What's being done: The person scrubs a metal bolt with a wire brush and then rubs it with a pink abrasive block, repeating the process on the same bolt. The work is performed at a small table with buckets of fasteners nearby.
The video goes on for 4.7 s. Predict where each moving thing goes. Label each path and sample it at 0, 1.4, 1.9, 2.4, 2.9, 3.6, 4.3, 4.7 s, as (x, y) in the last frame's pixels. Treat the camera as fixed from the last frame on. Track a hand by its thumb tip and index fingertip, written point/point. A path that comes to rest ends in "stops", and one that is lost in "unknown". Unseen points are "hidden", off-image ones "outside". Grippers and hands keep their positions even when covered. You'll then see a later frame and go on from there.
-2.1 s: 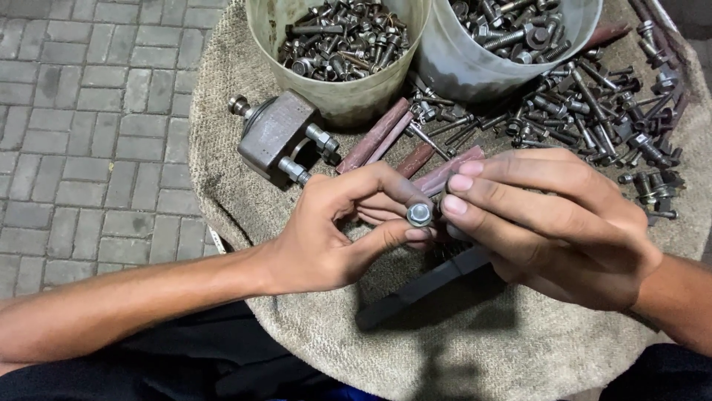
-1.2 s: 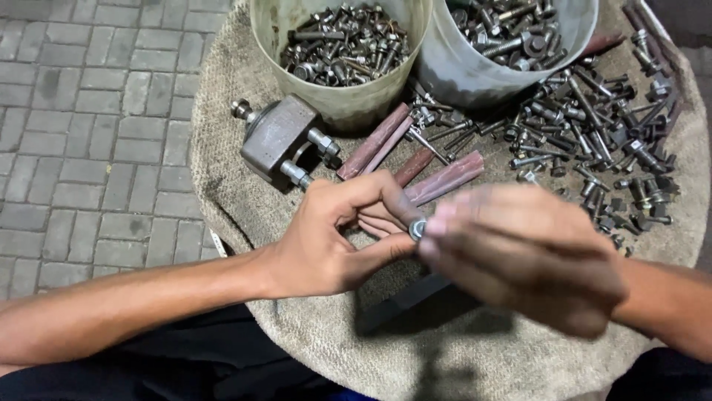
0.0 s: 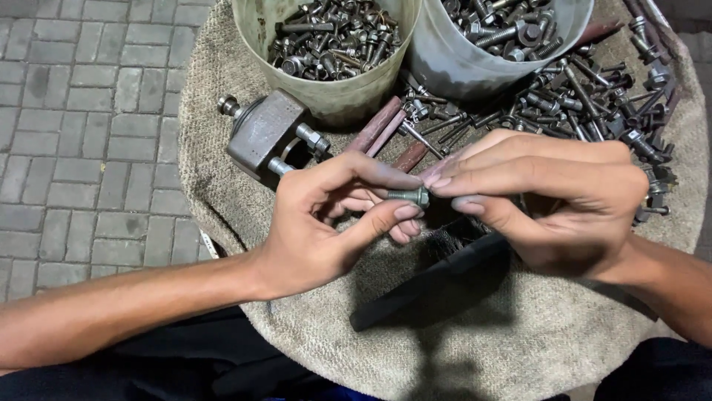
short hex-head metal bolt: (411, 196) (410, 224) stops
left hand: (409, 213)/(411, 182) (402, 223)/(409, 211) (400, 221)/(407, 213) (404, 220)/(409, 216) (404, 221)/(410, 213) (406, 223)/(412, 213) stops
right hand: (458, 194)/(445, 188) (437, 250)/(426, 238) (424, 247)/(418, 248) (427, 269)/(426, 250) (441, 273)/(411, 269) (440, 255)/(430, 247) (433, 260)/(426, 252) (452, 271)/(429, 240)

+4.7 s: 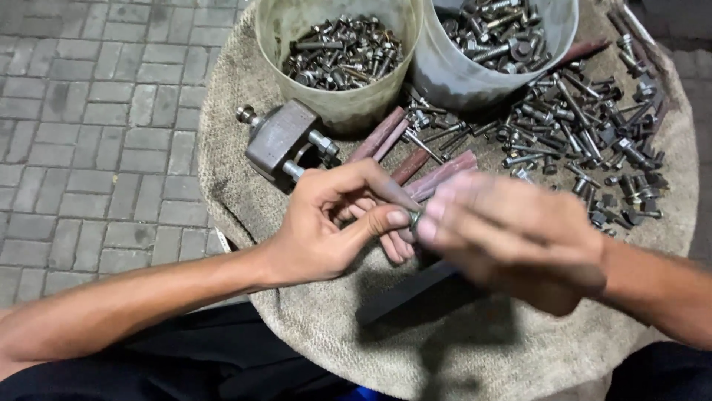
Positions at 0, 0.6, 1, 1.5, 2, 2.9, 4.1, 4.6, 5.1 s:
short hex-head metal bolt: (414, 219) (450, 156) (459, 155) (389, 174) (376, 193) (396, 223) (408, 228) stops
small worn abrasive piece: hidden (521, 150) (509, 157) (450, 162) (435, 184) (405, 216) hidden hidden hidden
left hand: (407, 219)/(411, 210) (440, 160)/(437, 158) (463, 160)/(450, 144) (382, 169)/(380, 162) (374, 193)/(370, 185) (397, 231)/(400, 217) (390, 223)/(404, 219) stops
right hand: (452, 261)/(431, 233) (532, 138)/(519, 118) (519, 150)/(521, 139) (456, 168)/(453, 158) (456, 198)/(438, 190) (436, 248)/(415, 226) (444, 253)/(427, 238) (439, 257)/(436, 236) (420, 262)/(427, 249)

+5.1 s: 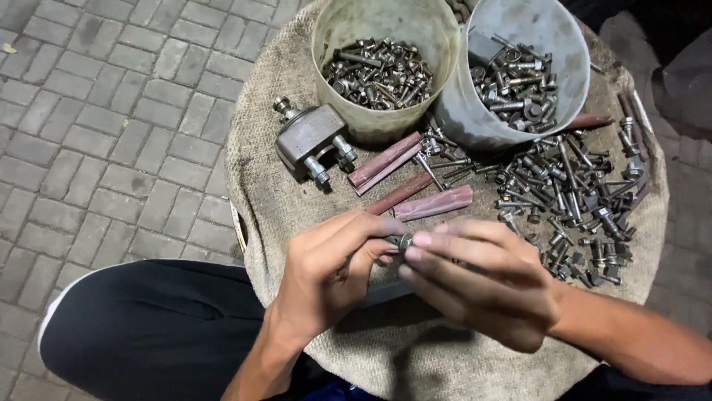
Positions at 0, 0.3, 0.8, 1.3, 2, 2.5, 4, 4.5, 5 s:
short hex-head metal bolt: (400, 241) (403, 241) (404, 246) (405, 246) (405, 250) (401, 248) (392, 225) (399, 228) (398, 233)
small worn abrasive piece: hidden hidden hidden hidden hidden (415, 268) (426, 214) (422, 219) hidden
left hand: (388, 236)/(404, 235) (390, 241)/(404, 236) (384, 241)/(405, 240) (393, 240)/(404, 242) (365, 238)/(404, 243) (382, 234)/(401, 240) (387, 228)/(399, 219) (399, 243)/(401, 223) (399, 246)/(404, 227)
right hand: (407, 272)/(416, 263) (413, 270)/(415, 260) (415, 264)/(417, 259) (450, 209)/(443, 205) (418, 260)/(422, 252) (432, 275)/(425, 269) (459, 245)/(433, 221) (448, 246)/(430, 227) (427, 259)/(415, 240)

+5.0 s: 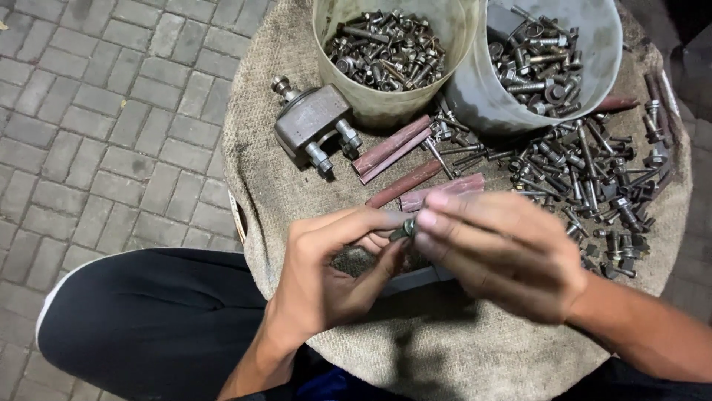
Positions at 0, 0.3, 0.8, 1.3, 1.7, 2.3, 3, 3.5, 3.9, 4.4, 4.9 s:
short hex-head metal bolt: (405, 229) (405, 230) (405, 231) (407, 235) (408, 232) (409, 235) (408, 235) (410, 238) (412, 237) (413, 241) (413, 243)
left hand: (406, 243)/(412, 224) (408, 246)/(414, 227) (409, 248)/(412, 232) (408, 250)/(413, 233) (409, 249)/(414, 235) (410, 258)/(413, 240) (405, 253)/(410, 250) (408, 254)/(408, 258) (408, 252)/(409, 258) (404, 252)/(402, 276) (407, 257)/(405, 264)
right hand: (437, 258)/(424, 238) (439, 267)/(417, 248) (437, 276)/(424, 254) (437, 265)/(424, 246) (437, 264)/(427, 255) (422, 279)/(424, 263) (436, 270)/(419, 260) (442, 273)/(421, 264) (446, 260)/(433, 243) (449, 271)/(424, 261) (449, 273)/(431, 252)

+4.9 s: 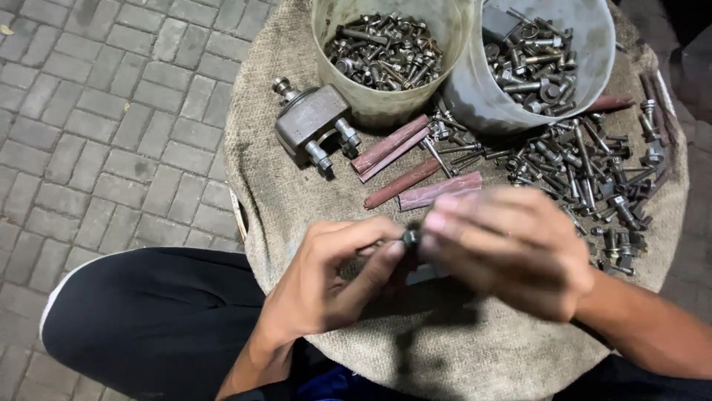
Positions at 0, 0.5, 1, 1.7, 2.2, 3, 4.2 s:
left hand: (403, 251)/(402, 259) (393, 239)/(409, 227) (399, 246)/(403, 227) (400, 240)/(397, 238) (401, 236)/(403, 231) (404, 244)/(416, 233) (398, 247)/(409, 235)
right hand: (445, 268)/(427, 247) (419, 251)/(415, 244) (425, 259)/(418, 251) (425, 266)/(413, 255) (428, 273)/(413, 256) (430, 270)/(410, 257) (432, 273)/(407, 262)

